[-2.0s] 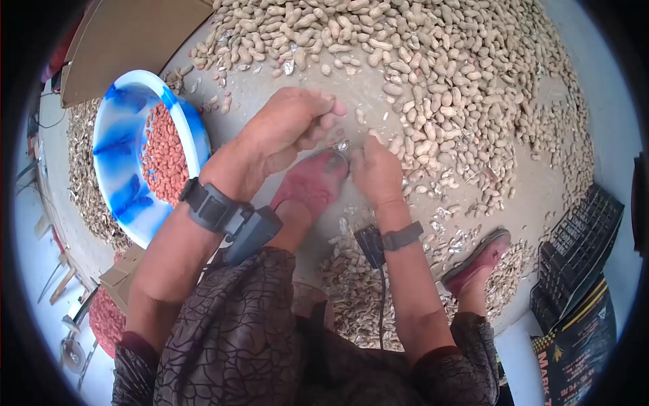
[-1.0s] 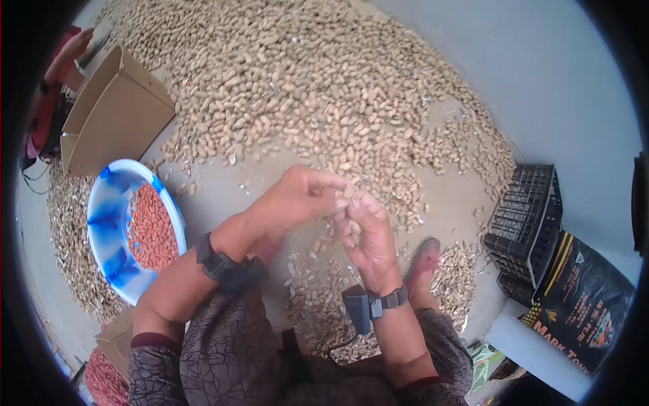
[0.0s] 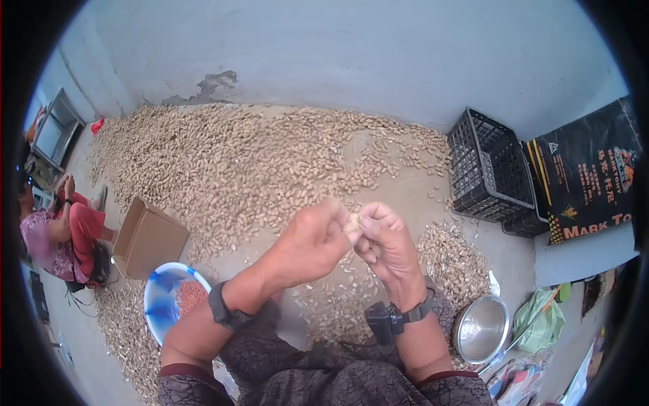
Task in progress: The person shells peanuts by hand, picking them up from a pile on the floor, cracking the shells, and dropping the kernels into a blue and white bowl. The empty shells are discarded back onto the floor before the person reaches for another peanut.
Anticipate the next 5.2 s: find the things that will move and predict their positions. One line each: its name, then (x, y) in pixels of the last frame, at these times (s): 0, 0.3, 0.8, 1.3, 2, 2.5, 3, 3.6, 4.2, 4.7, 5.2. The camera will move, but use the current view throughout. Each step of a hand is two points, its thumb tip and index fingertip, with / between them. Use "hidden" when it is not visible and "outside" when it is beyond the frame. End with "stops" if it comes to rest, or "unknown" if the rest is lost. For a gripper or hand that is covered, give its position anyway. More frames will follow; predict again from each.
peanut in tan shell: (353, 220) (387, 231) (399, 237) (386, 241) hidden hidden hidden (337, 224) (341, 225) (347, 217) (346, 218)
left hand: (354, 238)/(347, 231) (389, 237)/(392, 234) (396, 249)/(405, 244) (385, 253)/(396, 246) (357, 231)/(376, 225) (346, 232)/(357, 218) (331, 222)/(345, 216) (322, 209)/(340, 216) (330, 206)/(345, 231) (329, 211)/(348, 229) (346, 226)/(353, 232)
right hand: (365, 217)/(361, 217) (397, 216)/(383, 206) (399, 247)/(373, 214) (380, 250)/(359, 227) (366, 233)/(346, 225) (355, 227)/(351, 233) (350, 220)/(345, 225) (351, 220)/(344, 220) (337, 237)/(344, 228) (359, 222)/(356, 213) (363, 222)/(355, 216)

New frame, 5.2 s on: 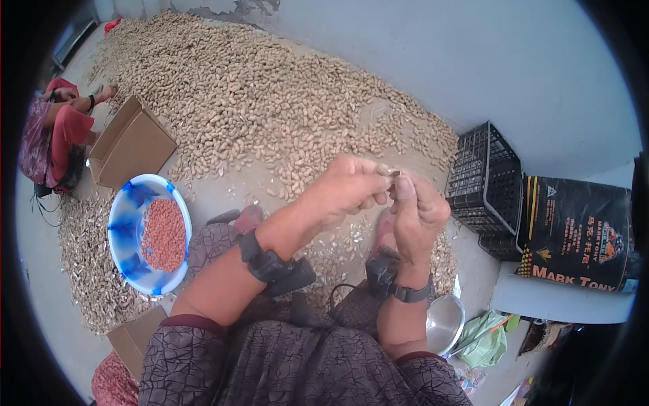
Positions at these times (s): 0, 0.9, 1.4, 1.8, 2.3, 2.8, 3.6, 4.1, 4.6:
peanut in tan shell: (388, 172) (388, 194) hidden hidden hidden hidden hidden hidden hidden
left hand: (387, 180)/(390, 188) (377, 168)/(381, 183) (391, 210)/(403, 208) (388, 180)/(400, 181) (380, 169)/(391, 180) (384, 173)/(392, 179) (397, 188)/(393, 186) (395, 176)/(402, 178) (401, 187)/(413, 186)
right hand: (403, 181)/(397, 173) (396, 196)/(386, 204) (411, 167)/(385, 177) (413, 172)/(391, 173) (395, 184)/(395, 171) (401, 183)/(400, 174) (406, 184)/(403, 181) (405, 181)/(408, 165) (393, 192)/(387, 170)

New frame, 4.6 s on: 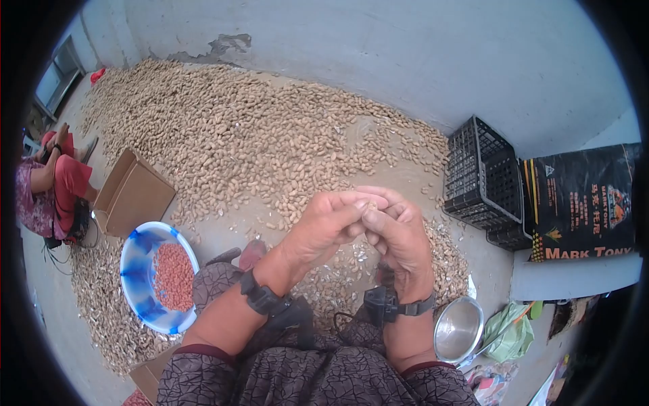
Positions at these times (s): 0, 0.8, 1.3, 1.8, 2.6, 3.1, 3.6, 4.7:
left hand: (372, 206)/(387, 203) (382, 217)/(392, 219) (368, 208)/(382, 215) (362, 201)/(377, 217) (370, 199)/(368, 217) (361, 196)/(368, 211) (364, 197)/(365, 219) (354, 195)/(360, 205)
right hand: (366, 213)/(361, 191) (372, 210)/(361, 200) (364, 207)/(359, 197) (356, 218)/(358, 196) (370, 210)/(373, 194) (368, 212)/(369, 198) (367, 216)/(370, 210) (361, 209)/(363, 198)

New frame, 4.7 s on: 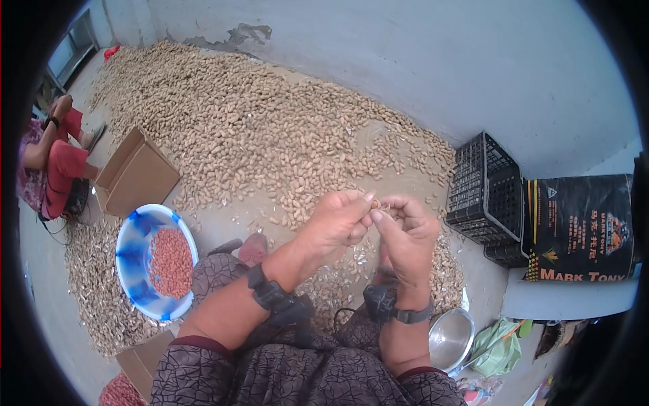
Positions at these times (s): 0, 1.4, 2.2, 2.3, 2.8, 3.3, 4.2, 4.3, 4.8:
peanut in tan shell: hidden (381, 204) (384, 212) (385, 208) (390, 214) (390, 210) (389, 203) (386, 207) (378, 213)
left hand: (370, 198)/(376, 208) (374, 202)/(369, 202) (377, 213)/(384, 217) (379, 213)/(386, 216) (379, 227)/(398, 215) (395, 236)/(399, 223) (373, 192)/(384, 182) (370, 190)/(380, 186) (375, 207)/(388, 203)
right hand: (377, 213)/(380, 202) (405, 196)/(387, 196) (389, 218)/(391, 200) (393, 214)/(393, 193) (388, 219)/(372, 200) (395, 221)/(373, 203) (379, 212)/(379, 211) (378, 215)/(380, 218) (369, 222)/(376, 222)

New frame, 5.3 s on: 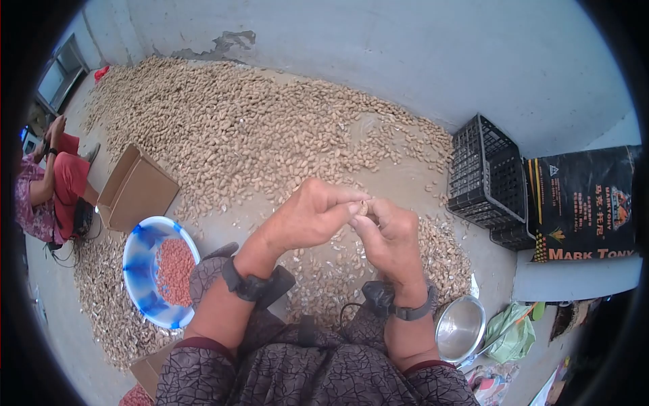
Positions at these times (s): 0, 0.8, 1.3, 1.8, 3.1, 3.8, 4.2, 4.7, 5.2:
peanut in tan shell: hidden hidden hidden hidden hidden (353, 215) (378, 202) (371, 214) (368, 220)
left hand: (356, 207)/(369, 201) (343, 201)/(346, 200) (337, 198)/(348, 195) (351, 203)/(358, 202) (161, 156)/(169, 167) (141, 195)/(150, 196) (353, 217)/(347, 225) (374, 229)/(368, 232) (362, 238)/(363, 237)
right hand: (357, 218)/(364, 216) (352, 212)/(353, 210) (351, 209)/(346, 205) (371, 202)/(367, 209) (361, 204)/(365, 204) (354, 202)/(359, 204) (380, 202)/(379, 207) (374, 211)/(371, 216) (381, 217)/(378, 223)

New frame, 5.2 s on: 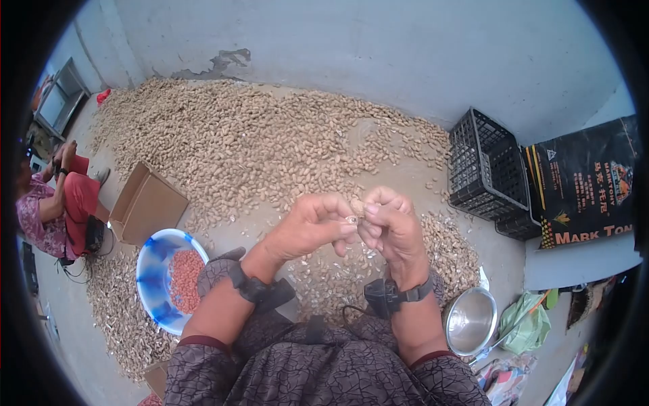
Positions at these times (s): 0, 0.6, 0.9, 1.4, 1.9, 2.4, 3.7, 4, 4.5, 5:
peanut in tan shell: (357, 208) (352, 218) (350, 223) (347, 206) (353, 213) (350, 214) (340, 191) (335, 203) (327, 211) hidden
left hand: (353, 225)/(354, 225) (341, 223)/(340, 223) (354, 232)/(350, 229) (345, 208)/(349, 205) (349, 213)/(363, 209) (346, 221)/(358, 220) (332, 185)/(348, 190) (329, 190)/(338, 205) (323, 188)/(334, 213) (320, 216)/(324, 216)
right hand: (369, 205)/(367, 211) (365, 239)/(371, 252) (356, 214)/(354, 234) (348, 211)/(346, 204) (339, 227)/(334, 206) (337, 224)/(331, 213) (350, 193)/(347, 201) (331, 214)/(338, 216) (328, 220)/(339, 223) (343, 239)/(354, 236)

